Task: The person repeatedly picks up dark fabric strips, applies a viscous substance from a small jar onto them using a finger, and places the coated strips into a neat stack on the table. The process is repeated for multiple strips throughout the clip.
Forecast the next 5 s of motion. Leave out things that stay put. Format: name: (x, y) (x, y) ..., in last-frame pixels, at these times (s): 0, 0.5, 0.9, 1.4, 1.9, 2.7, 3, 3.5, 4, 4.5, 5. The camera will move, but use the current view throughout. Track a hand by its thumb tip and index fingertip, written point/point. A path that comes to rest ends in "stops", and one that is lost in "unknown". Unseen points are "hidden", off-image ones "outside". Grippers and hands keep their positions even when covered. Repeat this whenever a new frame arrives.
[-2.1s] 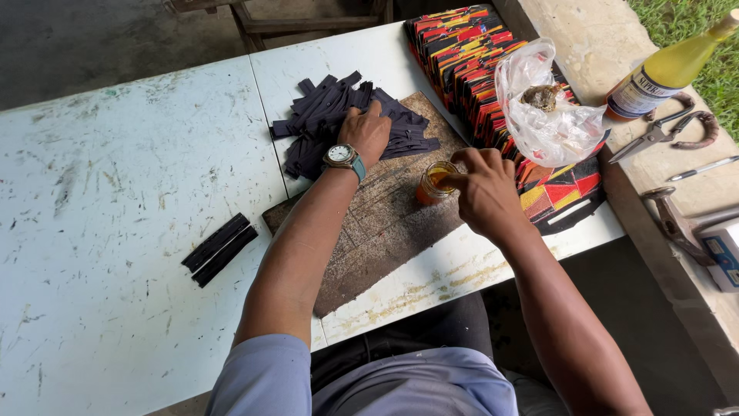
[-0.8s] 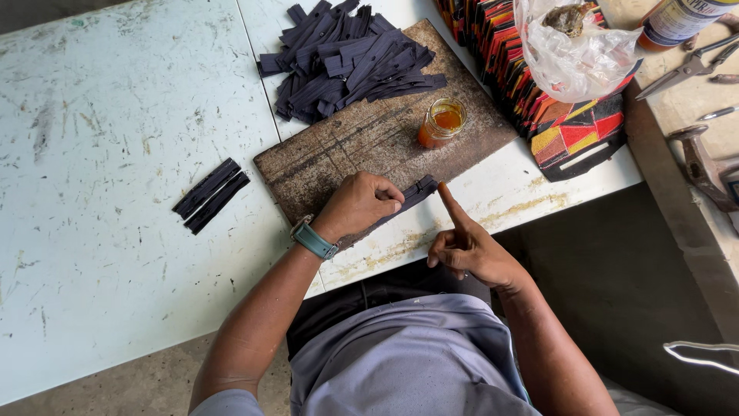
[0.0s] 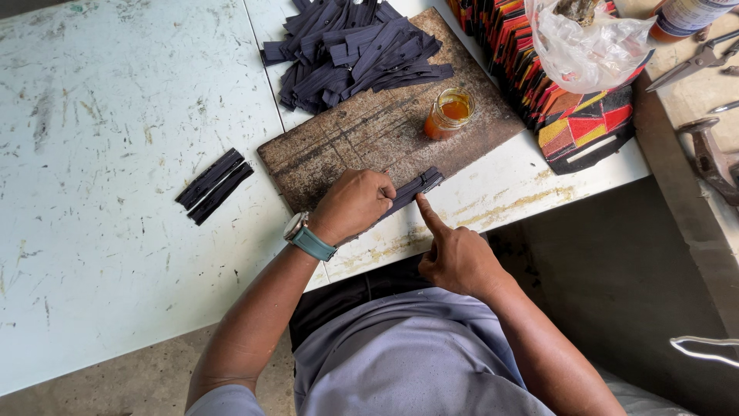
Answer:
left hand: (392, 201)/(392, 196) (381, 203)/(383, 199) (383, 206)/(388, 196) (378, 207)/(384, 197) (380, 205)/(387, 195) (380, 206)/(383, 195) (377, 205)/(384, 195) (372, 208)/(382, 198) (373, 208)/(381, 198) (370, 207)/(380, 196) (379, 195)/(385, 187)
right hand: (429, 264)/(424, 190) (403, 259)/(412, 202) (396, 249)/(406, 197) (387, 254)/(388, 211) (382, 254)/(380, 219) (430, 214)/(435, 183) (467, 129)/(465, 105) (465, 211)/(461, 145) (441, 245)/(446, 175) (409, 276)/(408, 202) (399, 269)/(381, 210)

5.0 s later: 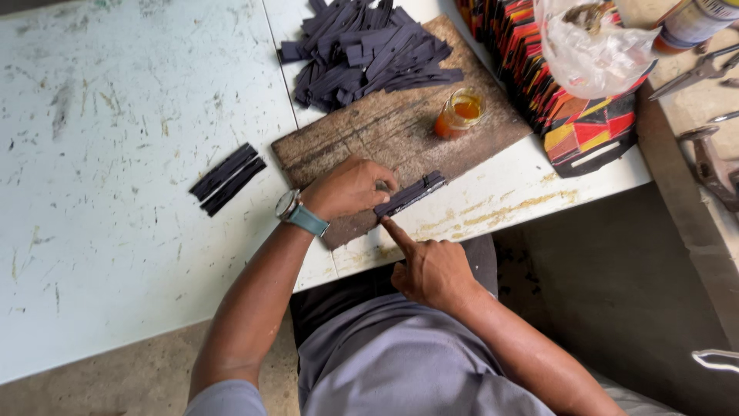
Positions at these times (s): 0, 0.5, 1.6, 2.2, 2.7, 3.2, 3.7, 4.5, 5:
dark navy zipper strip: (410, 195) (407, 203) (457, 159) (412, 190) (410, 196) stops
left hand: (386, 197)/(392, 190) (418, 189)/(419, 187) (448, 152)/(440, 153) (389, 191)/(380, 180) (384, 203)/(372, 193) stops
right hand: (405, 271)/(388, 212) (408, 280)/(388, 231) (533, 149)/(508, 125) (444, 182)/(485, 134) (456, 219)/(468, 158) (446, 248)/(445, 179) (429, 269)/(420, 196) (473, 133)/(467, 122) (424, 277)/(428, 195)

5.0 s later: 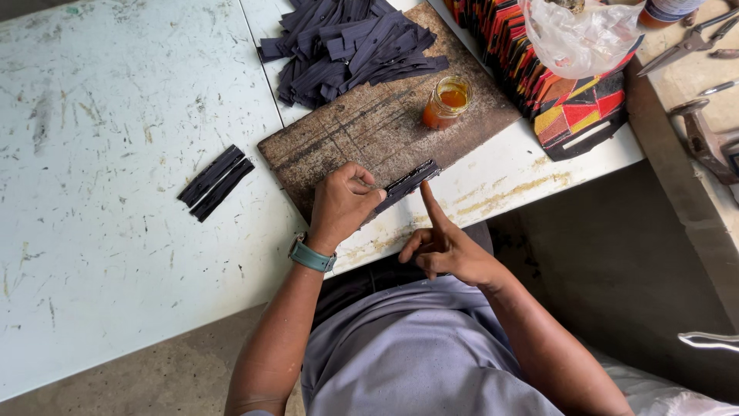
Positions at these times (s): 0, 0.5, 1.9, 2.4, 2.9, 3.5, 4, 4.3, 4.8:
right hand: (424, 264)/(425, 182) (413, 243)/(417, 191) (495, 116)/(464, 92) (499, 105)/(457, 99) (447, 257)/(427, 179) (414, 263)/(393, 200) (404, 258)/(386, 206) (397, 264)/(378, 217) (456, 213)/(438, 171)

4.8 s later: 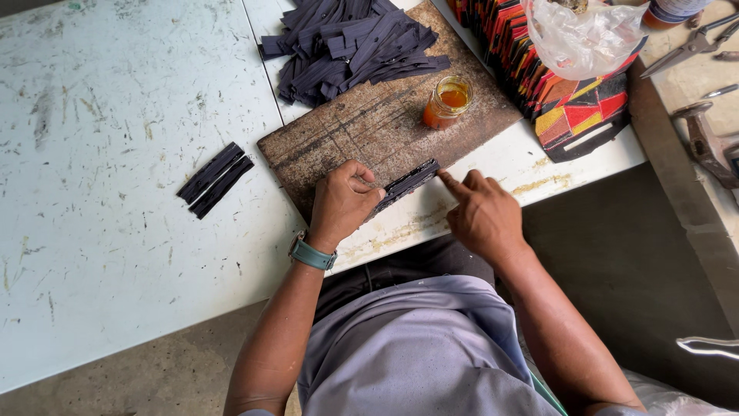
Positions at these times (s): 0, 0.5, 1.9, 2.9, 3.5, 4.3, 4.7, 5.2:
dark navy zipper strip: (405, 185) (298, 178) (234, 196) stops
dark navy zipper strip: hidden hidden hidden hidden hidden (351, 110) (424, 159) (428, 166)
bunch of dark navy zipper strips: hidden hidden hidden (400, 63) (379, 134) (385, 129) stops
left hand: (381, 191)/(370, 180) (264, 184)/(245, 178) (187, 216)/(164, 222) (375, 60)/(372, 68) (355, 148)/(347, 142) (346, 127)/(334, 131) (422, 170)/(423, 161) (414, 177)/(418, 168)
right hand: (458, 212)/(441, 170) (420, 235)/(428, 160) (288, 236)/(267, 179) (422, 234)/(418, 187) (486, 107)/(457, 84) (477, 89)/(440, 92) (501, 109)/(465, 90) (491, 208)/(474, 134)

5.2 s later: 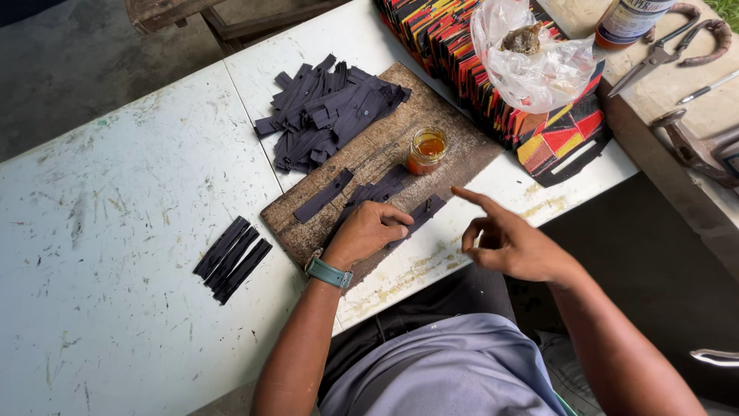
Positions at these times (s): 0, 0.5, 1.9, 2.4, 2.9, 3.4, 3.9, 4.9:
left hand: (403, 232)/(407, 222) (397, 237)/(399, 225) (389, 234)/(394, 225) (382, 233)/(392, 228) (380, 238)/(390, 228) (380, 238)/(389, 229) (381, 241)/(388, 228) outside
right hand: (476, 260)/(449, 190) (452, 270)/(436, 205) (478, 147)/(436, 134) (476, 245)/(455, 170) (440, 275)/(431, 202) (425, 294)/(400, 234) (390, 286)/(395, 235) (455, 243)/(465, 222)

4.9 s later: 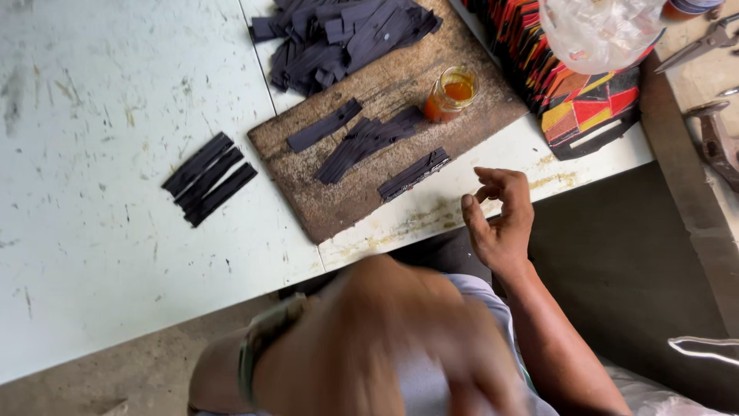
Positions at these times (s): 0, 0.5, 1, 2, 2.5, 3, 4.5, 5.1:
dark navy zipper strip: (413, 174) (413, 174) (411, 163) (407, 141) (399, 148) (409, 166) stops
left hand: outside/(470, 386) (445, 180)/(439, 172) (419, 148)/(424, 148) (390, 126)/(385, 111) (373, 137)/(365, 123) (390, 176)/(373, 155) (390, 172)/(378, 166) (388, 175)/(377, 170)
right hand: (464, 194)/(478, 172) (480, 186)/(500, 155) (497, 170)/(516, 141) (427, 179)/(489, 112) (426, 172)/(480, 110) (453, 151)/(486, 86) (460, 213)/(449, 154) (444, 212)/(439, 156)

